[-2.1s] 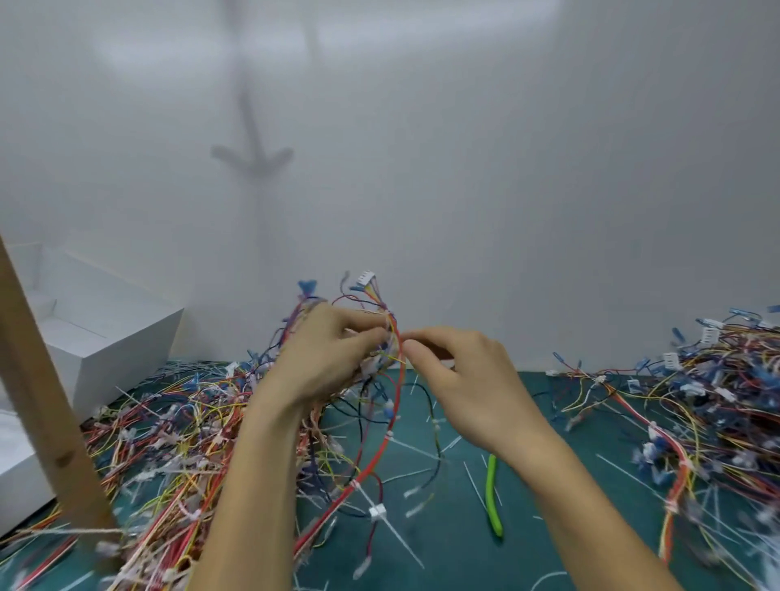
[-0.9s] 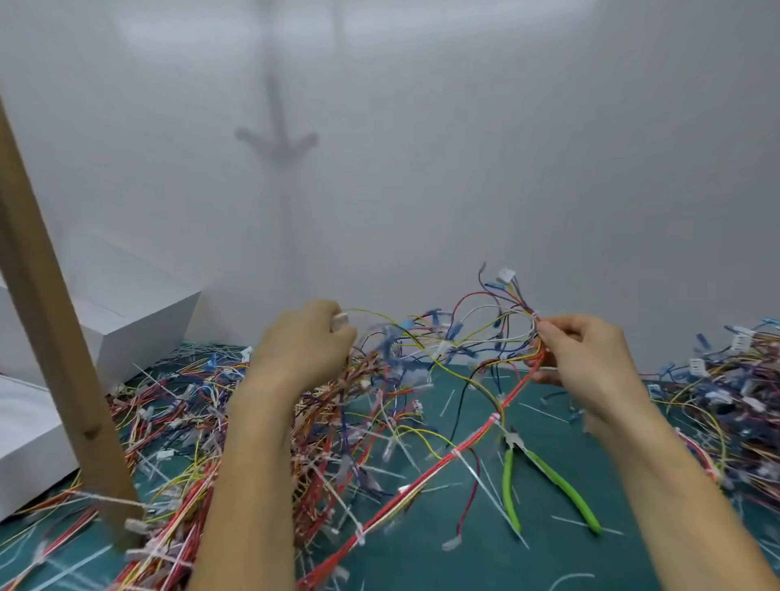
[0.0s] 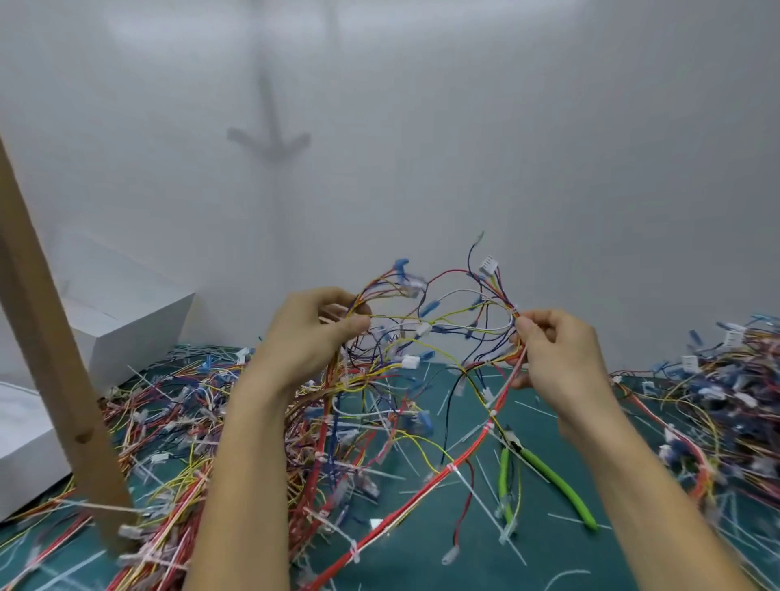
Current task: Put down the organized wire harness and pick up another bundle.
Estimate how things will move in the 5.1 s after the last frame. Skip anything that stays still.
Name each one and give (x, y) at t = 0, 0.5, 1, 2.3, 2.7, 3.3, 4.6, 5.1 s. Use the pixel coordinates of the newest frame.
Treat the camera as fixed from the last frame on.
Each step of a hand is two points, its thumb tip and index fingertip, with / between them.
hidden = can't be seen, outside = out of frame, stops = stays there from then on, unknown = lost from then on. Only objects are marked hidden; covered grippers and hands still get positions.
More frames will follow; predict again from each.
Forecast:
red multicolored wire harness with white connector: (490, 423) (386, 446) (386, 446) (386, 446) (385, 445) (281, 409) (369, 370) (369, 370)
red multicolored wire harness with blue terminals: (327, 414) (272, 442) hidden (535, 408) (602, 377) (553, 387) (532, 366) (474, 355)
left hand: (369, 318)/(371, 315) (303, 361)/(287, 328) (287, 387)/(285, 374) (444, 257)/(457, 253) (441, 367)/(437, 367) (333, 377)/(332, 362) (514, 258)/(508, 269) (458, 265)/(478, 260)
right hand: (522, 316)/(513, 317) (394, 429)/(400, 395) (421, 392)/(416, 370) (578, 269)/(559, 275) (593, 264)/(564, 271) (546, 293)/(544, 312) (500, 304)/(485, 305) (545, 286)/(551, 277)

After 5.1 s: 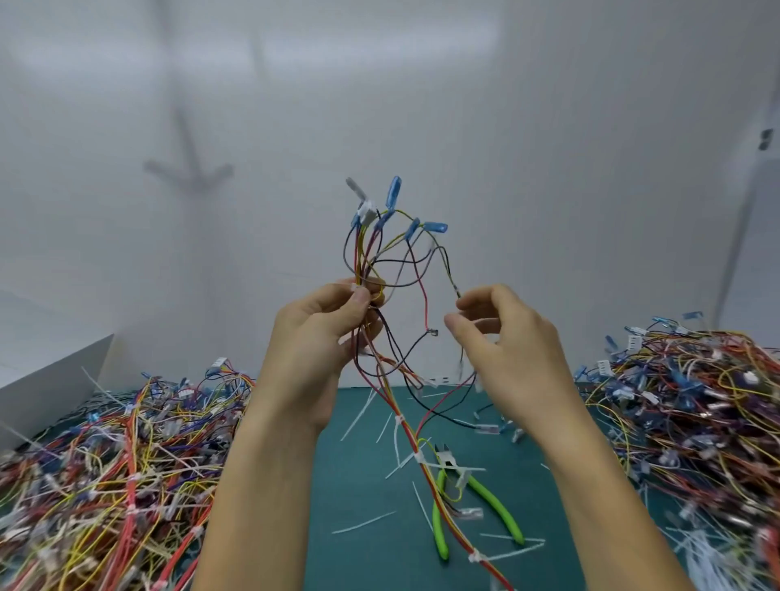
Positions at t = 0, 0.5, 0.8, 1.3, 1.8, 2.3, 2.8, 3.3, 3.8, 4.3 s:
red multicolored wire harness with blue terminals: (384, 384) (383, 376) (381, 375) (380, 376) (386, 377) (405, 379) (451, 368) (497, 359) (502, 357) (485, 361)
left hand: (365, 294)/(382, 290) (357, 293)/(375, 286) (360, 294)/(382, 286) (371, 302)/(396, 290) (383, 306)/(401, 289) (423, 314)/(418, 279) (417, 310)/(433, 280) (389, 335)/(400, 345) (390, 347)/(393, 369) (428, 353)/(435, 335)
right hand: (451, 310)/(457, 300) (461, 297)/(453, 283) (449, 312)/(436, 311) (471, 297)/(454, 302) (478, 299)/(463, 300) (426, 312)/(421, 301) (453, 306)/(448, 296) (512, 287)/(496, 268) (516, 287)/(498, 272) (489, 286)/(474, 270)

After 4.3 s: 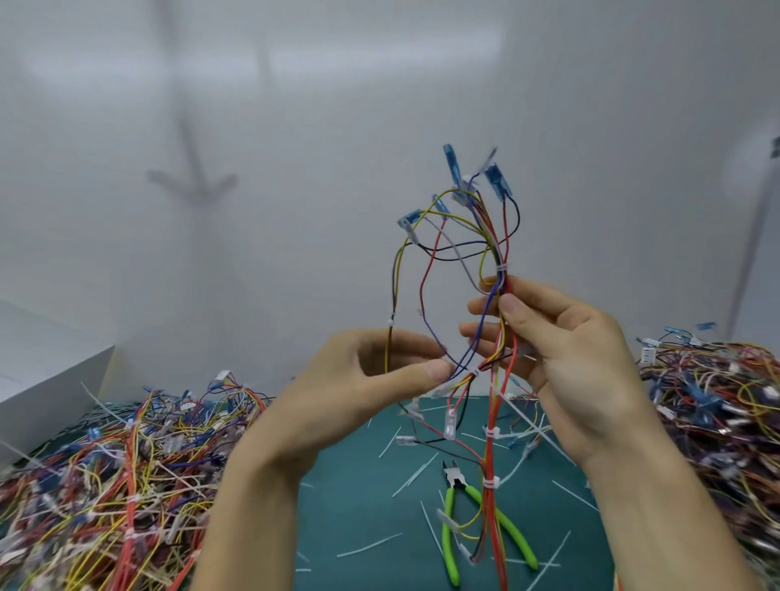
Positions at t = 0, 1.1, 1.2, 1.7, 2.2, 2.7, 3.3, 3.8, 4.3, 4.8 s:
red multicolored wire harness with blue terminals: (500, 380) (405, 367) (410, 371) (431, 354) (464, 345) (464, 346) (464, 342) (485, 323) (485, 320) (489, 315)
left hand: (440, 373)/(446, 353) (379, 319)/(380, 316) (383, 316)/(383, 313) (350, 277)/(408, 302) (379, 307)/(390, 362) (345, 299)/(340, 318) (479, 352)/(470, 374) (472, 397)/(461, 418) (457, 432)/(433, 415) (388, 385)/(399, 400)
right hand: (502, 301)/(486, 285) (434, 358)/(440, 355) (413, 387)/(410, 385) (427, 348)/(420, 338) (462, 323)/(455, 312) (463, 319)/(461, 311) (469, 312)/(468, 299) (502, 288)/(499, 274) (510, 285)/(506, 277) (531, 282)/(523, 274)

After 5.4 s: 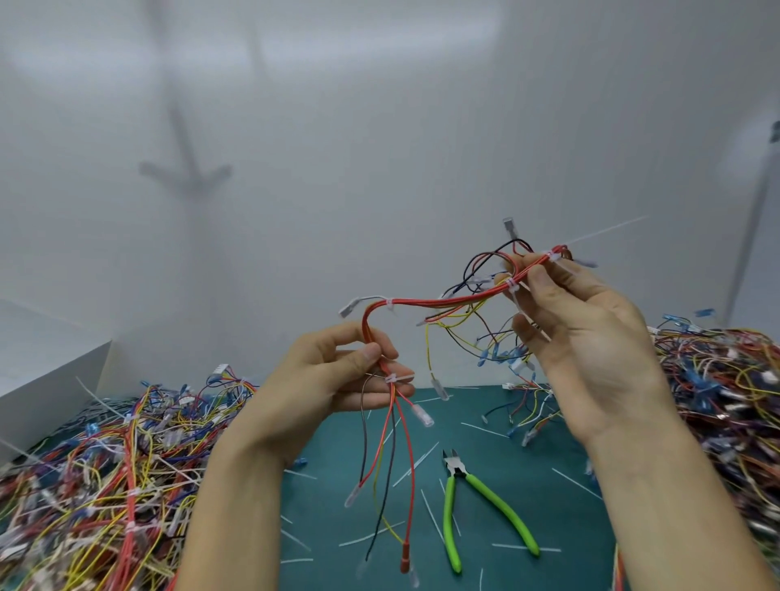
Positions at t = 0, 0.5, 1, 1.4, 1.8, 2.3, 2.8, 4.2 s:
red multicolored wire harness with blue terminals: (481, 296) (465, 321) (377, 408) (402, 380) (458, 353) (505, 349) (514, 353) (419, 363)
left hand: (380, 350)/(394, 355) (356, 373)/(386, 361) (381, 307)/(402, 333) (405, 340)/(404, 324) (460, 364)/(462, 354) (374, 312)/(377, 303) (367, 317)/(389, 303) (394, 291)/(385, 275)
right hand: (531, 267)/(521, 255) (477, 295)/(475, 281) (382, 401)/(375, 402) (451, 312)/(425, 296) (452, 295)/(451, 290) (513, 264)/(494, 258) (516, 264)/(501, 260) (467, 300)/(451, 292)

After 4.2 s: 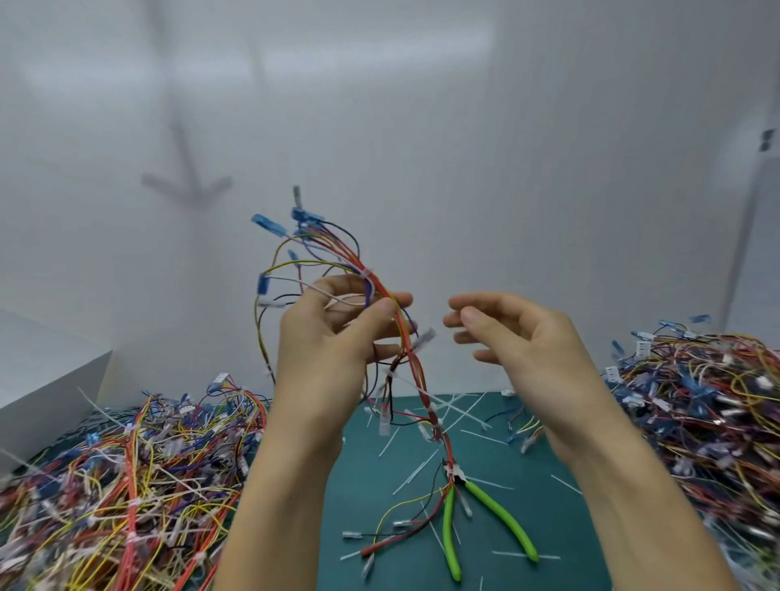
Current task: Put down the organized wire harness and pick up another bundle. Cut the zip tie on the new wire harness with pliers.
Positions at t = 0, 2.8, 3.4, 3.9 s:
red multicolored wire harness with blue terminals: (417, 372) (379, 340) (340, 407) (325, 405)
green-handled cutting pliers: (469, 500) (469, 500) (471, 505) (481, 391)
left hand: (391, 301)/(383, 285) (271, 277)/(284, 266) (356, 304)/(359, 326) (343, 311)/(345, 321)
right hand: (463, 309)/(448, 301) (442, 439)/(417, 422) (492, 489)/(485, 475) (497, 396)/(491, 384)

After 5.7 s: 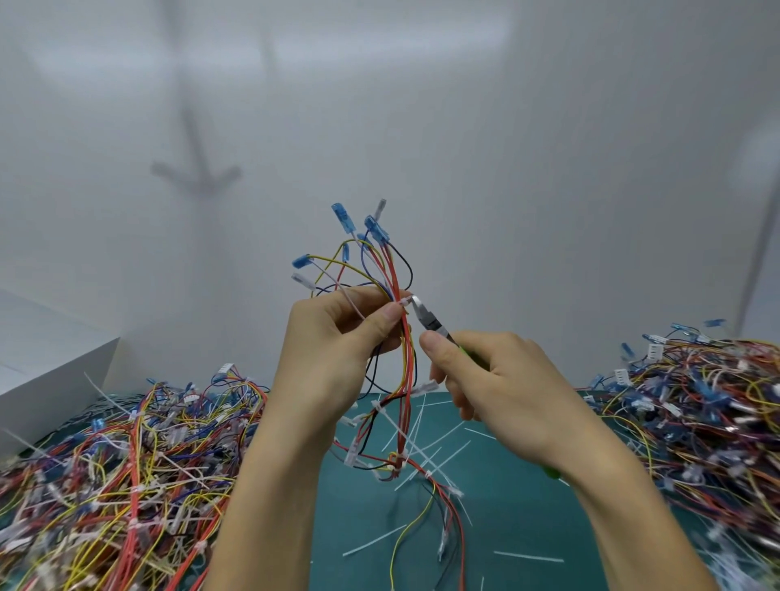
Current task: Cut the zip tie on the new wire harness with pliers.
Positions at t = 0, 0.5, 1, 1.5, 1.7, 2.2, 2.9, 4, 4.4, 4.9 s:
red multicolored wire harness with blue terminals: (406, 392) (409, 396) (395, 402) (388, 405) (385, 407) (377, 414) (375, 412) (443, 375) (454, 369) (476, 364)
green-handled cutting pliers: (461, 349) (460, 351) (458, 360) (462, 361) (463, 361) (461, 368) (459, 366) (489, 326) (507, 317) (524, 310)
left hand: (399, 304)/(413, 296) (405, 312)/(415, 310) (399, 313)/(408, 319) (399, 316)/(408, 323) (399, 318)/(407, 328) (395, 328)/(403, 336) (390, 326)/(402, 334) (437, 318)/(430, 299) (405, 308)/(413, 315) (415, 288)/(407, 285)
right hand: (428, 329)/(442, 385) (428, 335)/(451, 392) (421, 344)/(461, 392) (423, 348)/(471, 393) (425, 351)/(476, 394) (422, 358)/(472, 399) (419, 357)/(473, 399) (439, 306)/(438, 330) (455, 300)/(450, 323) (483, 299)/(462, 314)

